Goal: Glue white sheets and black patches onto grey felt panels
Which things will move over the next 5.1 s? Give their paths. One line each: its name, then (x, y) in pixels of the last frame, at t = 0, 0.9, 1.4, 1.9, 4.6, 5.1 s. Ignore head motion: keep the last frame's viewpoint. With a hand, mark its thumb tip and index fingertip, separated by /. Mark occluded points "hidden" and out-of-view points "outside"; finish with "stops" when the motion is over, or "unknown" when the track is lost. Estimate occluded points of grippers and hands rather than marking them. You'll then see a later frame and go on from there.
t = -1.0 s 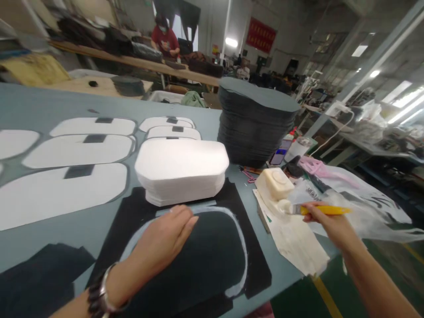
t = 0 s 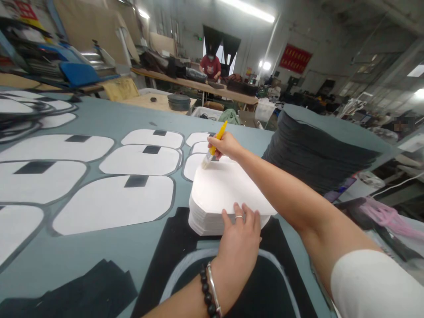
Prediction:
yellow-handled glue brush: (215, 145) (272, 153) (292, 184) (239, 200) (343, 308) (316, 309)
white rounded sheet: (229, 187) (229, 187) (229, 187) (229, 187) (231, 287) outside
left hand: (260, 235)/(257, 212) (253, 232)/(255, 212) (256, 220)/(254, 210) unknown
right hand: (209, 142)/(210, 149) (266, 160)/(267, 159) (284, 186)/(288, 193) (234, 204)/(235, 206) (321, 315)/(328, 308) outside/(303, 317)

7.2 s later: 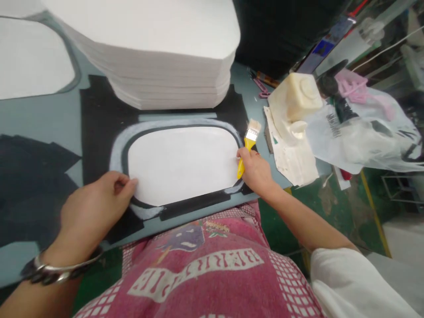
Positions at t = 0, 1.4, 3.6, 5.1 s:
yellow-handled glue brush: (247, 148) (227, 144) (251, 161) (231, 142)
right hand: (245, 162)/(240, 155) (219, 156)/(215, 151) (249, 169)/(242, 164) (222, 153)/(219, 145)

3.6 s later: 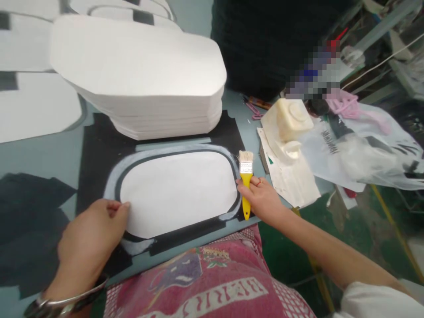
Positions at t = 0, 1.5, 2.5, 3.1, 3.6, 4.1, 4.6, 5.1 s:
yellow-handled glue brush: (246, 183) (223, 168) hidden (195, 184) (203, 174) (202, 153) stops
white rounded sheet: (179, 192) (178, 195) (173, 198) stops
small black patch: hidden hidden hidden outside (169, 190) (182, 165) stops
left hand: (126, 205)/(117, 214) (188, 192)/(184, 171) (34, 219)/(39, 215) outside (140, 193)/(154, 192) (170, 165)/(169, 169) (169, 165)/(166, 166) (170, 167)/(174, 162)
right hand: (244, 191)/(237, 187) (214, 178)/(212, 171) unknown

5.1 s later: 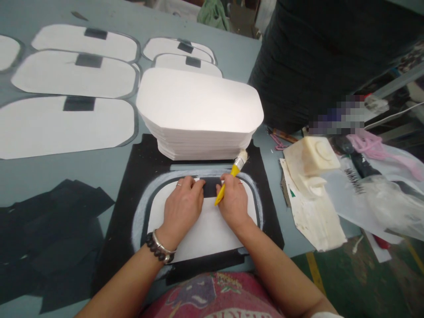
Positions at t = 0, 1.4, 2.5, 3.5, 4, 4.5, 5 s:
yellow-handled glue brush: (231, 177) (331, 247) (126, 270) (212, 169) (153, 176) (260, 173) (279, 199)
left hand: (200, 190)/(203, 184) (288, 308)/(314, 292) unknown
right hand: (221, 186)/(220, 180) (328, 253)/(316, 229) (125, 275)/(121, 284) (209, 167)/(209, 173) (154, 179)/(164, 178) (255, 171)/(256, 177) (271, 196)/(272, 209)

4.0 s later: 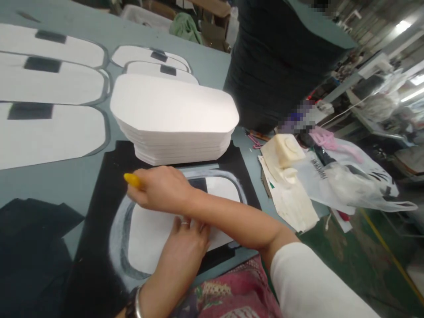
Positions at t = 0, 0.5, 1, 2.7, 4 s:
yellow-handled glue brush: (133, 181) (241, 168) (260, 189) (117, 247) (197, 238)
white rounded sheet: (182, 223) (182, 223) (182, 223) (182, 223) (195, 222)
grey felt panel: (182, 223) (182, 223) (182, 223) (182, 223) (195, 222)
right hand: (135, 184)/(146, 183) (236, 167)/(238, 173) (253, 187)/(255, 199) (106, 278)/(129, 267) (203, 253)/(191, 251)

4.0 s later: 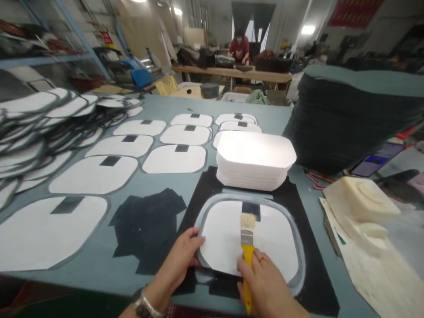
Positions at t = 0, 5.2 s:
yellow-handled glue brush: (248, 258) (314, 224)
white rounded sheet: (248, 240) (182, 161)
grey felt panel: (248, 240) (182, 161)
small black patch: (251, 210) (190, 150)
grey felt panel: (364, 82) (247, 248)
left hand: (207, 237)/(206, 233) (211, 228)/(206, 224)
right hand: (251, 277)/(242, 267) (296, 223)/(307, 223)

